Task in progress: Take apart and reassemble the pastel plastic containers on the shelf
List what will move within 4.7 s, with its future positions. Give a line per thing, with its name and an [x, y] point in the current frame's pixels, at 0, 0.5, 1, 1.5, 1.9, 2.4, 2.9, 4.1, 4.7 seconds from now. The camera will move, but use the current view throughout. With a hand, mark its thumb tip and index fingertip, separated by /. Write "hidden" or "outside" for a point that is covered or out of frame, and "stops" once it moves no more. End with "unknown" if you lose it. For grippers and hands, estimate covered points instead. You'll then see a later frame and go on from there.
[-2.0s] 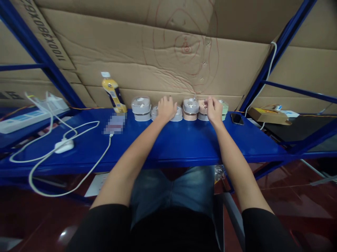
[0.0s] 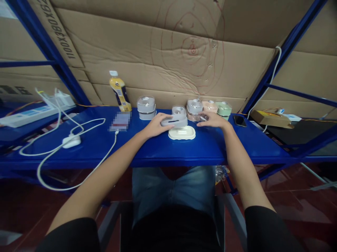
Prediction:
gray container with clear lid: [174, 122] [182, 127] [183, 126] [183, 126] [181, 128] [164, 120] [164, 111] stops
gray container with clear lid: [146, 104] [146, 104] [146, 104] [146, 104] [146, 104] [146, 104] [145, 105] [182, 129] [172, 121]
left hand: [174, 127]/[172, 119] [185, 140]/[181, 115] [185, 139]/[180, 112] [186, 138]/[181, 114] [180, 139]/[180, 123] [169, 127]/[162, 121] [161, 104]/[152, 95] [179, 137]/[183, 129] [171, 127]/[169, 123]
right hand: [196, 126]/[196, 116] [183, 137]/[176, 120] [183, 137]/[174, 121] [183, 136]/[175, 119] [184, 135]/[179, 119] [179, 128]/[179, 120] [180, 129]/[180, 124] [192, 114]/[195, 107] [192, 121]/[194, 113]

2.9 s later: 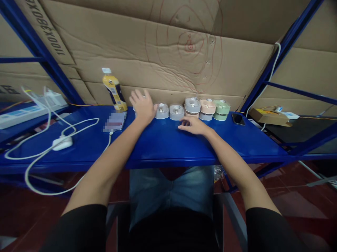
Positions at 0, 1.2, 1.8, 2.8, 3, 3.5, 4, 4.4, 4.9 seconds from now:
gray container with clear lid: [141, 105] [180, 129] [169, 121] [179, 128] [178, 129] [171, 105] [178, 105] stops
gray container with clear lid: [140, 114] [140, 114] [140, 114] [140, 114] [140, 114] [140, 114] [140, 114] [144, 111] [162, 131]
left hand: [158, 103]/[148, 94] [177, 138]/[181, 129] [168, 127]/[166, 123] [181, 140]/[179, 115] [180, 142]/[179, 117] [174, 116]/[165, 100] [182, 104]/[172, 99] [152, 108]/[145, 104] [166, 137]/[164, 125]
right hand: [177, 129]/[177, 124] [190, 114]/[193, 106] [189, 121]/[192, 113] [176, 137]/[171, 121] [176, 138]/[171, 122] [203, 98]/[196, 102] [206, 98]/[199, 104] [202, 100]/[197, 107] [178, 128]/[178, 117]

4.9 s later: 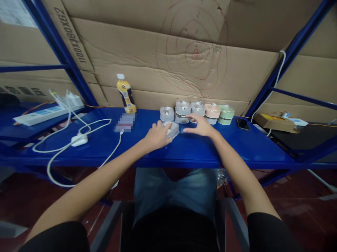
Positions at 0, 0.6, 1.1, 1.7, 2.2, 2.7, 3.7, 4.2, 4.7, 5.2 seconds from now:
gray container with clear lid: [198, 109] [198, 109] [198, 109] [198, 109] [198, 109] [198, 109] [182, 108] stops
gray container with clear lid: [167, 114] [167, 114] [167, 114] [167, 114] [167, 114] [167, 114] [153, 117] [150, 117] stops
gray container with clear lid: [183, 108] [183, 108] [183, 108] [183, 108] [183, 108] [183, 108] [167, 107] stops
gray container with clear lid: [170, 131] [185, 133] [173, 124] [184, 130] [183, 131] [167, 101] [152, 107] stops
gray container with clear lid: [182, 119] [182, 119] [182, 119] [182, 119] [182, 119] [182, 119] [167, 119] stops
pink container with clear lid: [196, 120] [196, 120] [196, 120] [196, 120] [196, 120] [196, 120] [182, 120] stops
pink container with clear lid: [213, 111] [213, 111] [213, 111] [213, 111] [213, 111] [213, 111] [198, 110] stops
gray container with clear lid: [211, 121] [211, 121] [211, 121] [211, 121] [211, 121] [211, 121] [197, 121] stops
green container with clear lid: [227, 112] [227, 112] [227, 112] [227, 112] [227, 112] [226, 111] [211, 110] [210, 110] [199, 114] [184, 121]
green container with clear lid: [225, 122] [225, 122] [225, 122] [225, 122] [225, 122] [224, 121] [211, 120] [210, 117] stops
left hand: [171, 139]/[170, 127] [182, 141]/[186, 130] [173, 128]/[171, 126] [186, 143]/[184, 119] [185, 141]/[185, 124] [172, 107]/[157, 100] [150, 102]/[145, 102] [149, 101]/[142, 102] [165, 100]/[156, 93] [180, 122]/[180, 118]
right hand: [183, 130]/[183, 119] [193, 120]/[195, 122] [199, 131]/[200, 123] [183, 141]/[179, 123] [182, 142]/[179, 124] [238, 104]/[239, 105] [214, 109]/[216, 108] [203, 117]/[212, 106] unknown

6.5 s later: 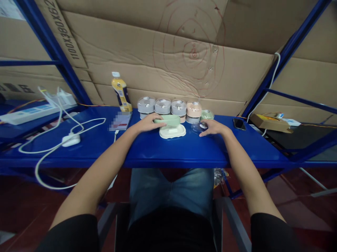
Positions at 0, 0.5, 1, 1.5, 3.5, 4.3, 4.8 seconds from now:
green container with clear lid: [168, 121] [176, 127] [181, 130] [181, 130] [219, 117] stops
green container with clear lid: [207, 115] [207, 115] [207, 115] [207, 115] [211, 135] [178, 132] [169, 126]
left hand: [167, 126]/[164, 125] [176, 135]/[176, 120] [181, 144]/[183, 120] [179, 143]/[180, 120] [176, 131]/[173, 122] [177, 141]/[181, 126] [169, 131]/[165, 129]
right hand: [200, 137]/[198, 124] [193, 129]/[192, 114] [182, 141]/[176, 123] [183, 143]/[177, 123] [196, 126]/[207, 122] [187, 130]/[188, 119] [200, 134]/[199, 124]

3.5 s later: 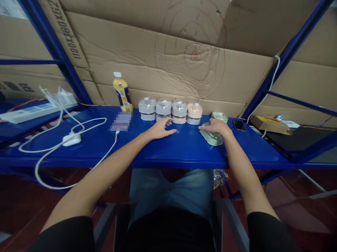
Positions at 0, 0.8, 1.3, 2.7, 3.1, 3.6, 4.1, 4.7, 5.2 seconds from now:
green container with clear lid: [212, 136] [180, 132] [171, 126] [183, 133] [183, 133] [182, 133] [216, 110] [206, 120] [207, 118]
left hand: [177, 132]/[174, 123] [178, 142]/[181, 126] [170, 132]/[166, 129] [180, 145]/[185, 121] [180, 144]/[186, 123] [179, 143]/[184, 123] [175, 127]/[172, 112] [176, 128]/[174, 116] [176, 129]/[175, 117]
right hand: [197, 127]/[207, 123] [188, 131]/[189, 120] [200, 135]/[200, 124] [181, 142]/[177, 123] [182, 142]/[177, 124] [185, 145]/[178, 123] [209, 112]/[221, 107] [205, 124]/[213, 118] [196, 121]/[195, 108]

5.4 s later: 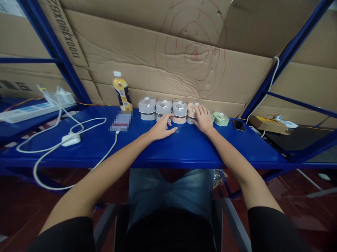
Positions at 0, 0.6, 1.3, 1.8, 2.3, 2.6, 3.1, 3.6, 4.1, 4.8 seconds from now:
pink container with clear lid: [194, 110] [193, 106] [181, 128] [182, 130] [175, 124] [182, 130] [184, 129] [181, 131] [209, 104] [222, 112]
left hand: [177, 129]/[176, 116] [175, 116]/[176, 116] [181, 139]/[180, 119] [178, 135]/[180, 132] [173, 130]/[170, 126] [183, 138]/[180, 119] [182, 142]/[182, 116] [179, 143]/[184, 123] [173, 121]/[168, 108] [174, 124]/[172, 113]
right hand: [194, 121]/[194, 107] [197, 108]/[201, 97] [180, 138]/[178, 120] [194, 121]/[196, 114] [196, 131]/[197, 120] [190, 131]/[188, 117] [181, 138]/[176, 123] [182, 144]/[176, 123] [205, 112]/[216, 100] [214, 111]/[226, 105]

